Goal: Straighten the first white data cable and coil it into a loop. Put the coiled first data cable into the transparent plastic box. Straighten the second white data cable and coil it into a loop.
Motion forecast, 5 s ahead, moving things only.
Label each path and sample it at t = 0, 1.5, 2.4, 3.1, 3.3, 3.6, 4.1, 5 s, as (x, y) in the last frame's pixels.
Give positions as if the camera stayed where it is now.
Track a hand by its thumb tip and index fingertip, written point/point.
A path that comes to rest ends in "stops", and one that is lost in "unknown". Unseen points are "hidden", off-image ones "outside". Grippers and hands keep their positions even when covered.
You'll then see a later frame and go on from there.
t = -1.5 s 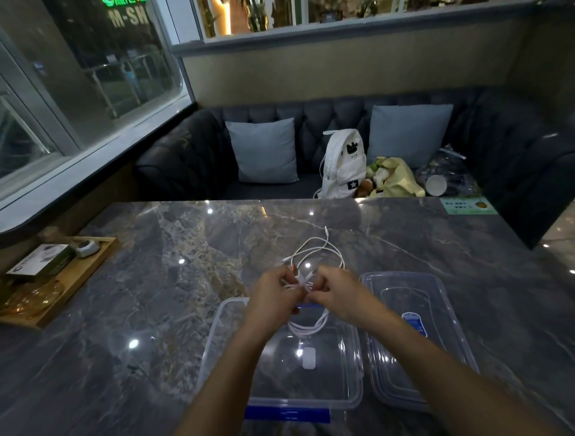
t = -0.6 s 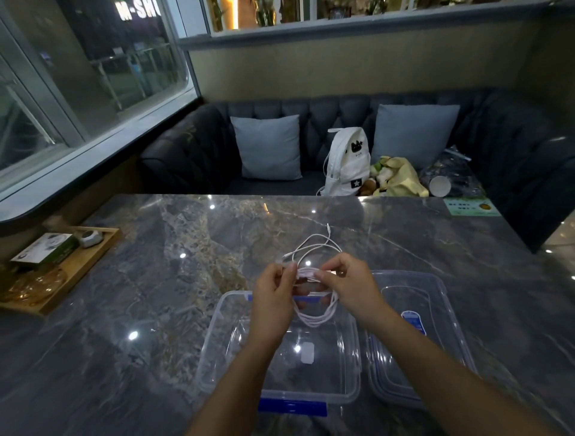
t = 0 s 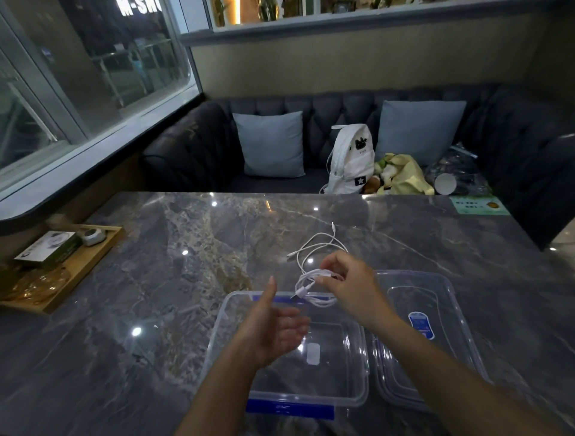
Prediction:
white data cable: (316, 288) (267, 327) (266, 336) stops
white data cable: (320, 249) (320, 249) (320, 249) (320, 249) (320, 249) (320, 249) (318, 250) (281, 189)
left hand: (277, 276)/(303, 312) (255, 320)/(248, 324) (253, 327)/(252, 317) (279, 281)/(269, 277) (296, 245)/(291, 241) (311, 259)/(314, 250) (308, 266)/(310, 264) (281, 135)/(285, 143)
right hand: (315, 277)/(320, 273) (283, 326)/(284, 327) (283, 333)/(281, 332) (276, 301)/(280, 305) (305, 259)/(305, 260) (324, 261)/(323, 259) (325, 269)/(324, 271) (294, 189)/(297, 176)

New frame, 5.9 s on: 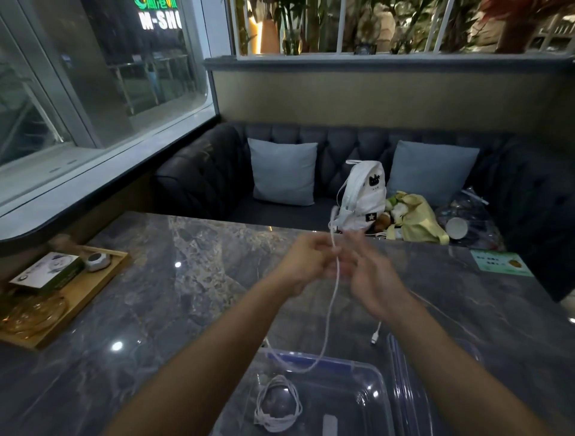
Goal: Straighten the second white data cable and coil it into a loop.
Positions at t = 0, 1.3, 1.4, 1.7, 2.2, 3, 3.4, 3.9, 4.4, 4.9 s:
white data cable: (336, 279) (285, 294) (290, 290) (273, 290) (248, 296) (262, 286) (313, 284) (311, 262) (296, 252) (295, 272)
left hand: (339, 251)/(348, 251) (332, 272)/(326, 290) (314, 247)/(310, 267) (284, 228)/(286, 245) (242, 265)/(245, 278) (257, 260)/(259, 272) (309, 262)/(307, 256) (275, 232)/(277, 245) (221, 206)/(217, 230) (249, 221)/(267, 226)
right hand: (354, 231)/(329, 234) (329, 256)/(324, 258) (336, 257)/(335, 262) (332, 276)/(329, 275) (290, 324)/(283, 324) (291, 280)/(293, 283) (324, 253)/(328, 259) (337, 240)/(339, 234) (346, 245)/(352, 239) (330, 281)/(331, 280)

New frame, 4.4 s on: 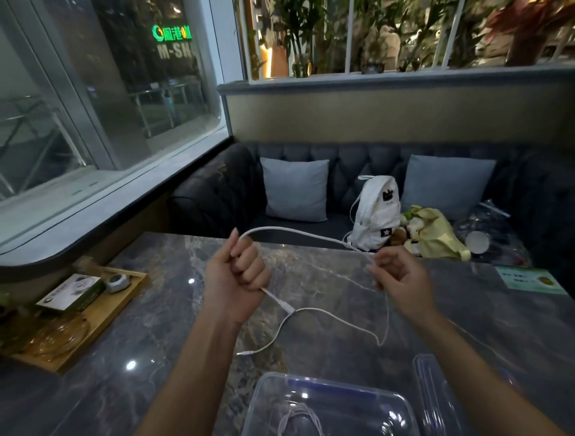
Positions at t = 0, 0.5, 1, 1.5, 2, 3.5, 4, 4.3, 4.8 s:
white data cable: (314, 274) (316, 296) (314, 317) (346, 349) (351, 346) (316, 313) (335, 327) (346, 328) (299, 280)
left hand: (242, 231)/(239, 256) (269, 245)/(287, 250) (317, 289)/(327, 310) (341, 302)/(341, 330) (346, 301)/(343, 325) (299, 255)/(310, 281) (351, 285)/(353, 319) (345, 292)/(336, 317) (281, 252)/(283, 267)
right hand: (367, 266)/(373, 261) (352, 305)/(353, 304) (319, 293)/(331, 289) (346, 305)/(342, 310) (359, 308)/(350, 304) (333, 339)/(340, 337) (342, 306)/(353, 298) (371, 281)/(374, 273) (377, 289)/(368, 290)

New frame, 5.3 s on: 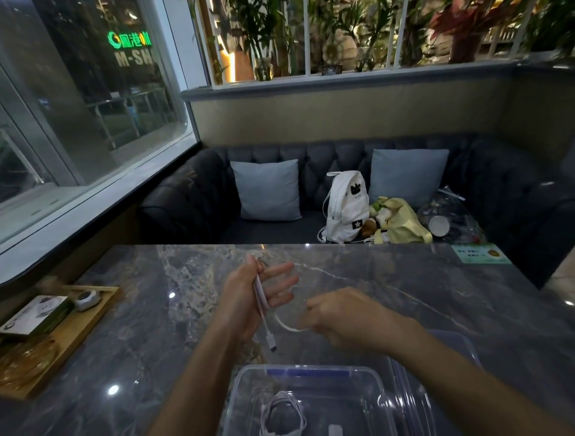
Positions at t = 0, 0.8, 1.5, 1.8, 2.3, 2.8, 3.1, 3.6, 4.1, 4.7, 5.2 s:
white data cable: (271, 306) (307, 323) (302, 300) (304, 302) (294, 290) (314, 294) (313, 301) (313, 298) (295, 301) (310, 302) (323, 312)
left hand: (254, 252)/(269, 271) (302, 285)/(286, 311) (291, 264)/(298, 281) (300, 262)/(307, 286) (280, 252)/(290, 277) (295, 264)/(305, 288) (297, 268)/(307, 290) (296, 266)/(304, 284) (280, 267)/(288, 286) (285, 264)/(291, 293) (303, 273)/(315, 306)
right hand: (313, 322)/(301, 324) (308, 292)/(306, 292) (317, 288)/(306, 292) (317, 292)/(307, 299) (337, 305)/(339, 319) (341, 261)/(337, 269) (323, 299)/(331, 293) (309, 307)/(309, 306) (329, 311)/(327, 317) (325, 290)/(325, 304) (329, 283)/(327, 303)

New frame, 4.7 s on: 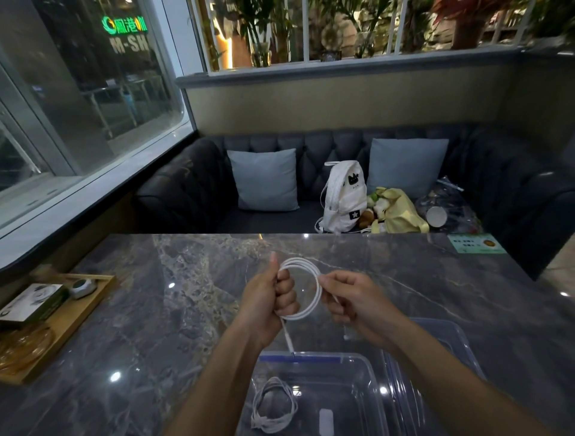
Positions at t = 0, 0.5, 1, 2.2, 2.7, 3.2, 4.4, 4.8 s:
white data cable: (300, 289) (313, 299) (314, 317) (309, 328) (299, 343) (302, 311) (321, 321) (326, 322)
left hand: (276, 251)/(280, 280) (294, 260)/(305, 293) (311, 311)/(316, 324) (303, 341)/(296, 334) (299, 315)/(315, 338) (273, 296)/(286, 308) (298, 298)/(314, 312) (300, 300)/(317, 313)
right hand: (315, 277)/(315, 291) (319, 270)/(317, 290) (314, 283)/(316, 303) (315, 309)/(318, 321) (309, 336)/(309, 346) (324, 319)/(319, 308) (334, 300)/(334, 307) (330, 296)/(333, 303)

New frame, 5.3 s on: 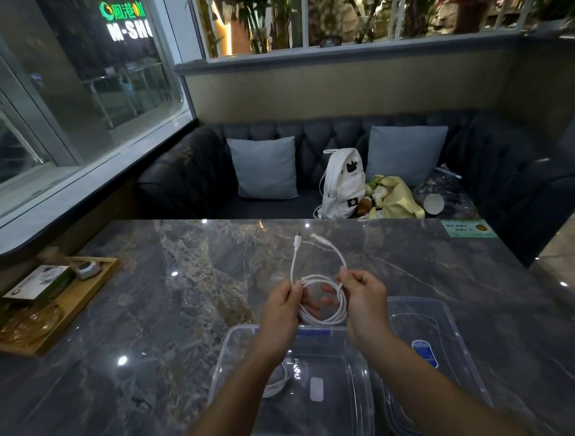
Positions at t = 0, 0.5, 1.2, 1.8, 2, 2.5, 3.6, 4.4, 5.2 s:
white data cable: (321, 298) (318, 318) (312, 321) (302, 327) (294, 327) (292, 335) (292, 314) (297, 314) (295, 305)
left hand: (298, 281)/(310, 296) (300, 297)/(314, 301) (297, 292)/(310, 304) (291, 297)/(304, 310) (284, 298)/(295, 311) (274, 306)/(281, 305) (302, 306)/(296, 293) (297, 292)/(292, 300) (298, 283)/(292, 274)
right hand: (340, 269)/(337, 276) (322, 298)/(319, 302) (310, 300)/(307, 290) (302, 305)/(303, 303) (296, 296)/(292, 300) (288, 301)/(287, 306) (286, 287)/(289, 288) (289, 297)/(293, 295) (302, 282)/(303, 282)

